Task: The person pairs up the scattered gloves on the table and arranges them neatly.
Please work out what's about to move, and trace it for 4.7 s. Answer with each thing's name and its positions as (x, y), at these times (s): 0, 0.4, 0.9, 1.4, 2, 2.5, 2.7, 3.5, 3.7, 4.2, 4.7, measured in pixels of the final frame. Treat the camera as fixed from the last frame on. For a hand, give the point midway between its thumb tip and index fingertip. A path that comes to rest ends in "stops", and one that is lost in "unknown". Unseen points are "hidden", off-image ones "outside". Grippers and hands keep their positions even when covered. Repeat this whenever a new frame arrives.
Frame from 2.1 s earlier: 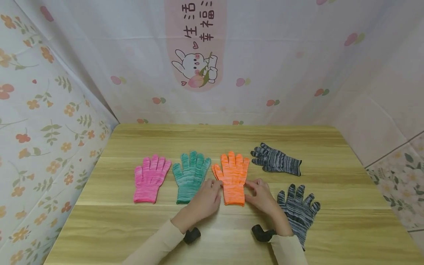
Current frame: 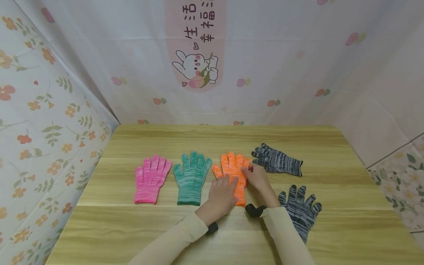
right hand: (248, 172) (252, 165) (251, 163) (246, 166) (248, 165) (242, 162) (236, 163) (235, 165) (232, 167) (227, 168) (229, 169)

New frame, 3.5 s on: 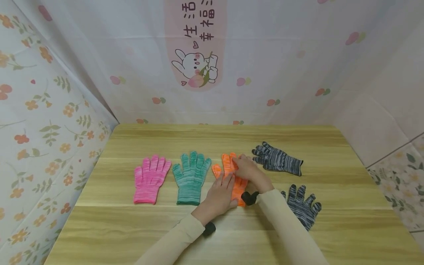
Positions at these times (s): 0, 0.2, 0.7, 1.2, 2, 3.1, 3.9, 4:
black and gray knit glove: (302, 211) (302, 211) (302, 211) (302, 211) (302, 211) (296, 213) (285, 199) (283, 195)
left hand: (239, 189) (239, 189) (238, 192) (234, 189) (231, 185) (293, 235) (286, 223) (284, 219)
right hand: (235, 165) (232, 167) (227, 168) (229, 169) (236, 176) (303, 219) (290, 212) (289, 208)

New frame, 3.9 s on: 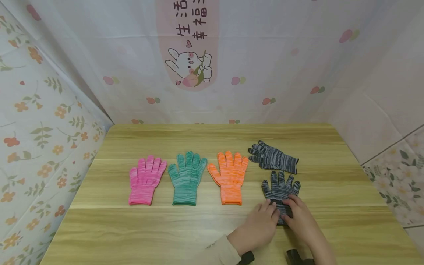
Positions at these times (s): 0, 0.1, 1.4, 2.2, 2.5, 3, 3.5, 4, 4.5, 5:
black and gray knit glove: (280, 197) (279, 194) (277, 179) stops
black and gray knit glove: (273, 158) (273, 158) (273, 158) (273, 158) (273, 158) (273, 158) (264, 145) (268, 143) (283, 141) (285, 144)
left hand: (281, 221) (280, 217) (277, 197) stops
right hand: (285, 210) (284, 206) (286, 189) (277, 176) (278, 168) (288, 150) (291, 153) (291, 154) (294, 159) (304, 156)

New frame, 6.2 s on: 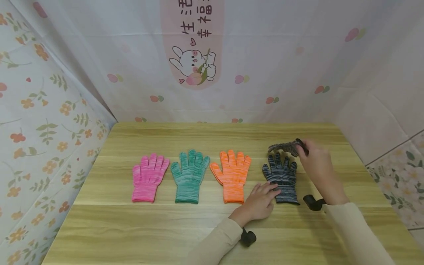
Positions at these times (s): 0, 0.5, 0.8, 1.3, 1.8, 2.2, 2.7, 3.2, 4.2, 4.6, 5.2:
black and gray knit glove: (288, 148) (282, 164) (282, 170) (282, 174) stops
right hand: (302, 146) (297, 170) (290, 185) (290, 193) (290, 199) (288, 200) (287, 199) (288, 199) (288, 199) (288, 199) (287, 193)

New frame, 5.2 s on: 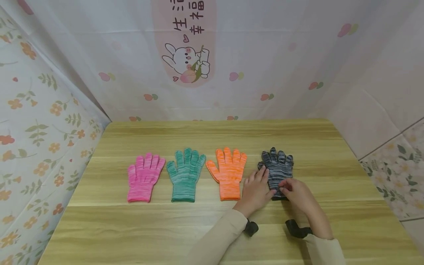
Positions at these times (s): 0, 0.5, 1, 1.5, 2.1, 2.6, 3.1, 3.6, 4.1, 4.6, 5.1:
right hand: (283, 189) (278, 159) (280, 158) (280, 155) (276, 153) (276, 154) (272, 153) (274, 152) (288, 150) (287, 161) (292, 159)

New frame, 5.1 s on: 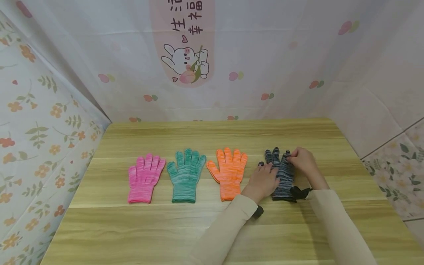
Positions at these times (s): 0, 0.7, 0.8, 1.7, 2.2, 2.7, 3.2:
black and gray knit glove: (282, 174) (281, 173) (282, 173) (280, 175) (278, 174) (275, 174) (271, 174)
left hand: (282, 175) (290, 181) (291, 182) (284, 194) (279, 216) stops
right hand: (293, 159) (298, 154) (298, 156) (283, 174) (282, 175) (279, 174) (273, 175)

